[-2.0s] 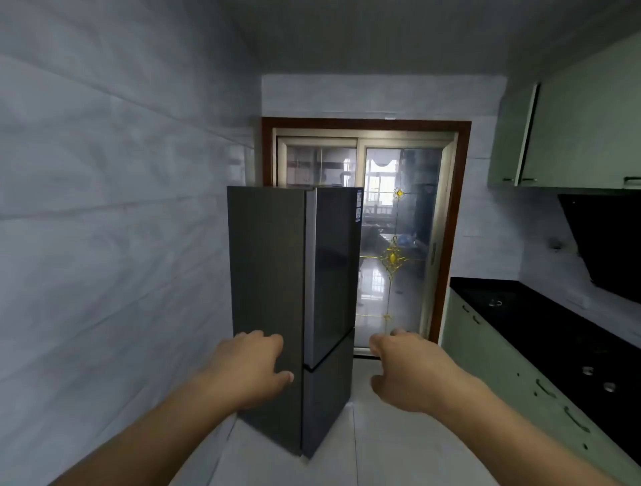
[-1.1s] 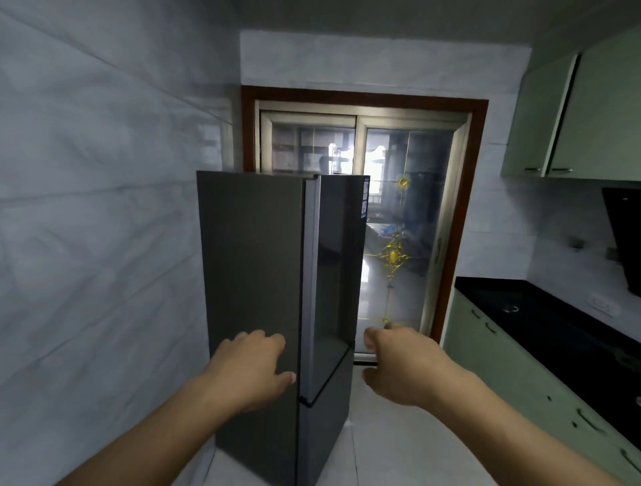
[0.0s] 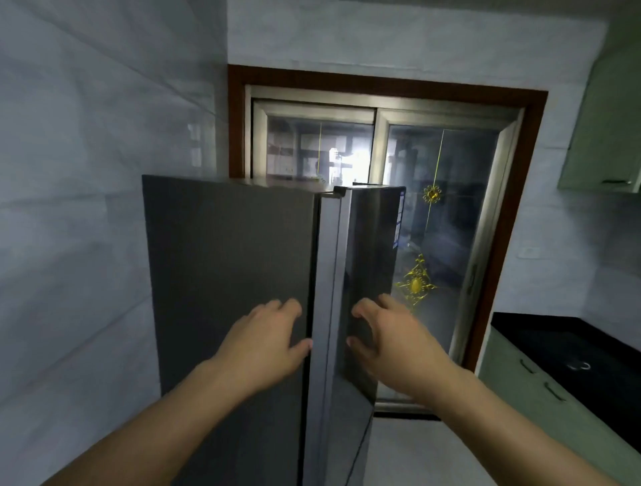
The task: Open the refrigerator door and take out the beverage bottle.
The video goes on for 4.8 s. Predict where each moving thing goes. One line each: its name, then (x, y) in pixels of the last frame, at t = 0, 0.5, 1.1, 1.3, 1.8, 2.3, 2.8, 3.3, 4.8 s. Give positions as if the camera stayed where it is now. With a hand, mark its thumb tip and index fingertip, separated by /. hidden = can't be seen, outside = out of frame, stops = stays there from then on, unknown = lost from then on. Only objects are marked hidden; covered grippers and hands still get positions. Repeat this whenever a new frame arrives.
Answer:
gray upper refrigerator door: (359, 346) (354, 344) (354, 340) (360, 343) (418, 338) (453, 337) (475, 307) (463, 293) (461, 279)
blue beverage bottle: hidden hidden hidden hidden (312, 269) (312, 269) (312, 269) (312, 269) (357, 266)
light blue bottle cap: hidden hidden hidden hidden (315, 240) (315, 240) (315, 240) (315, 240) (357, 232)
left hand: (315, 335)/(302, 312) (336, 302)/(317, 277) (336, 300)/(321, 278) (359, 306)/(343, 283) (430, 285)/(408, 274) (498, 297)/(477, 301) (517, 310)/(514, 278) (360, 302)/(352, 291) (365, 272)/(349, 261)
right hand: (347, 337)/(350, 311) (326, 265)/(325, 237) (334, 270)/(331, 246) (355, 276)/(350, 251) (477, 290)/(481, 263) (534, 283)/(532, 282) (430, 247)/(436, 241) (404, 250)/(410, 250) (421, 272)/(424, 262)

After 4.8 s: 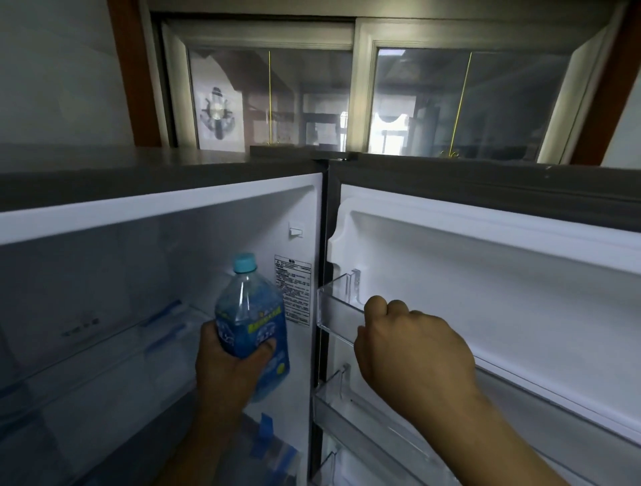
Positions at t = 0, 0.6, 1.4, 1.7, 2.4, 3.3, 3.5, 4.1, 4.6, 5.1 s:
gray upper refrigerator door: (486, 361) (512, 427) outside outside outside outside outside outside outside outside
blue beverage bottle: (252, 331) (268, 358) (366, 478) outside hidden hidden hidden hidden hidden hidden
light blue bottle cap: (244, 263) (266, 268) (396, 342) (496, 407) hidden hidden hidden hidden hidden hidden
left hand: (272, 344)/(239, 319) (290, 383)/(255, 348) outside/(355, 454) outside unknown
right hand: (386, 366)/(390, 350) (350, 336)/(363, 323) unknown

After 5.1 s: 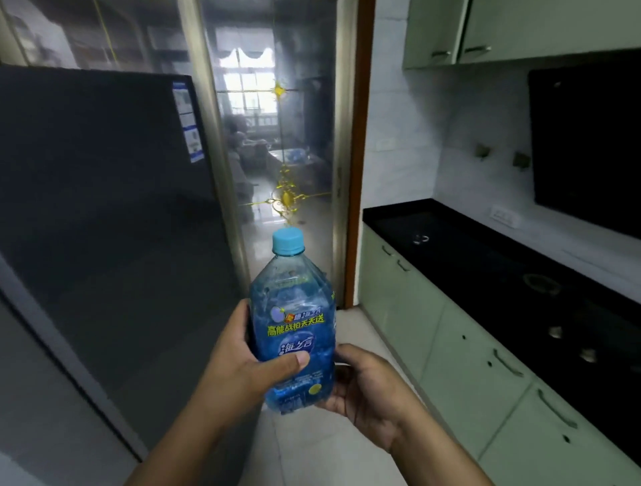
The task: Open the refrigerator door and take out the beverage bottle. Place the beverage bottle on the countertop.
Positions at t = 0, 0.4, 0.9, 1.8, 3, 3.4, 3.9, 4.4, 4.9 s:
blue beverage bottle: (293, 325) (412, 338) (501, 330) outside outside outside outside outside outside
light blue bottle cap: (288, 240) (423, 262) (532, 265) outside outside outside outside outside outside
left hand: (307, 365)/(285, 308) (439, 380)/(417, 319) (504, 347)/(504, 305) outside outside outside outside outside outside
right hand: (326, 352)/(302, 357) (454, 359)/(426, 361) (539, 346)/(504, 356) outside outside outside outside outside outside

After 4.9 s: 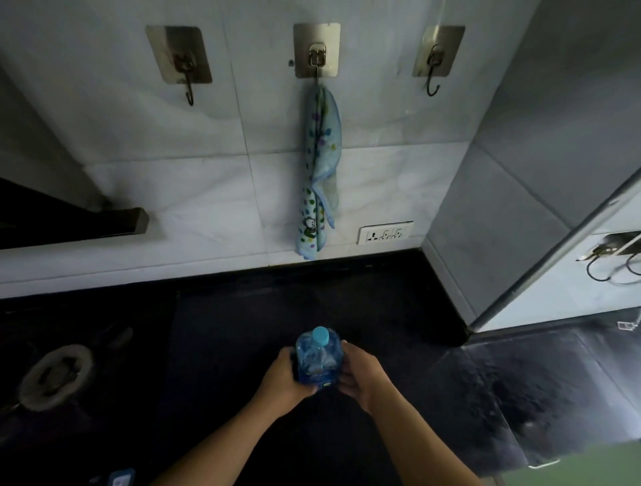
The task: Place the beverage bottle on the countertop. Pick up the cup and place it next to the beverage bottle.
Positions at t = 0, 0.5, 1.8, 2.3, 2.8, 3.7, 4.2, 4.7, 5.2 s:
small clear glass cup with handle: hidden hidden outside outside outside outside outside outside (577, 386)
left hand: (319, 390)/(304, 355) (315, 396)/(307, 373) outside outside outside outside outside outside (594, 412)/(574, 385)
right hand: (340, 345)/(330, 356) (354, 378)/(359, 360) outside outside outside outside outside outside (595, 402)/(617, 414)

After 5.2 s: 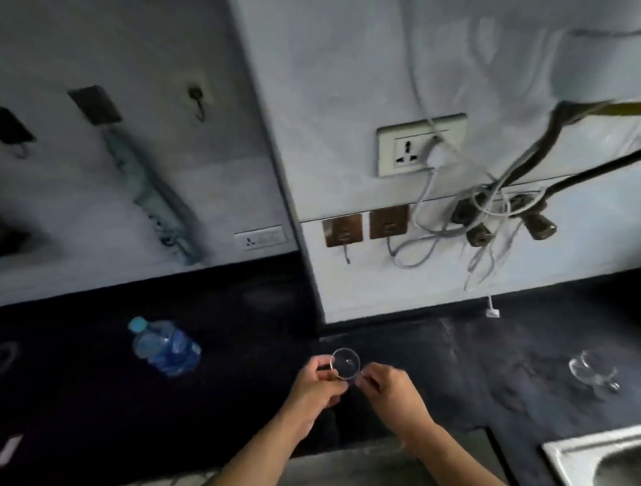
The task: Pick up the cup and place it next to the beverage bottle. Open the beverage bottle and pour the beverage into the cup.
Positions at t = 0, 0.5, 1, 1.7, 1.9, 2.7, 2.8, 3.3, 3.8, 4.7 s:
blue beverage bottle: (167, 348) (167, 348) (167, 348) (167, 348) (167, 348) (149, 348) (149, 349) (93, 338) (47, 348) (42, 363)
small clear glass cup with handle: (346, 365) (183, 398) (158, 409) (167, 411) stops
left hand: (347, 388)/(341, 364) (183, 424)/(176, 403) (159, 428)/(155, 411) (165, 434)/(159, 407) (145, 417)/(136, 396) (148, 369)/(150, 338) (146, 369)/(149, 339) (85, 352)/(83, 324) (6, 360)/(20, 323) outside/(23, 334)
right hand: (357, 380)/(370, 390) (194, 414)/(200, 422) (172, 418)/(176, 421) (170, 428)/(183, 417) (181, 401)/(188, 392) (111, 326)/(131, 316) (113, 322)/(136, 315) (60, 283)/(75, 293) outside/(8, 297) outside

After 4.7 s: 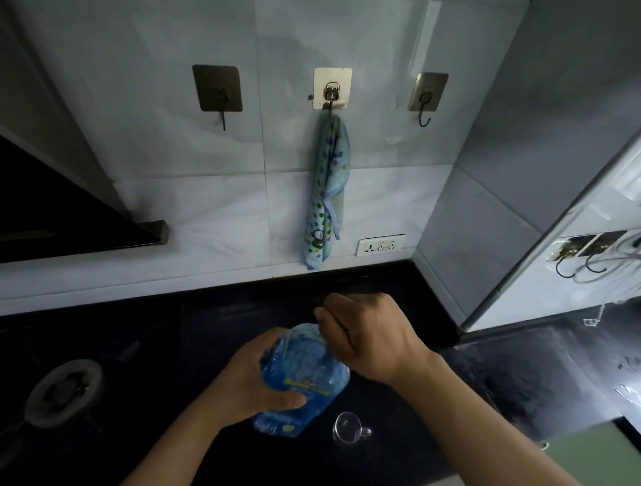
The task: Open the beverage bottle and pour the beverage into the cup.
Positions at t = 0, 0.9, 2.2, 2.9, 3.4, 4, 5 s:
blue beverage bottle: (301, 379) (303, 366) (317, 380) (306, 439) (309, 451) (306, 461) (303, 457)
light blue bottle cap: hidden (348, 322) (369, 344) hidden hidden (414, 428) (414, 428)
left hand: (310, 401)/(306, 344) (312, 398)/(305, 340) (325, 412)/(314, 355) (318, 467)/(299, 418) (320, 479)/(301, 433) outside/(296, 437) (316, 482)/(293, 433)
right hand: (320, 309)/(344, 326) (331, 314)/(350, 328) (367, 336)/(369, 344) (406, 431)/(405, 419) (409, 431)/(411, 426) (411, 436)/(405, 417) (412, 436)/(405, 416)

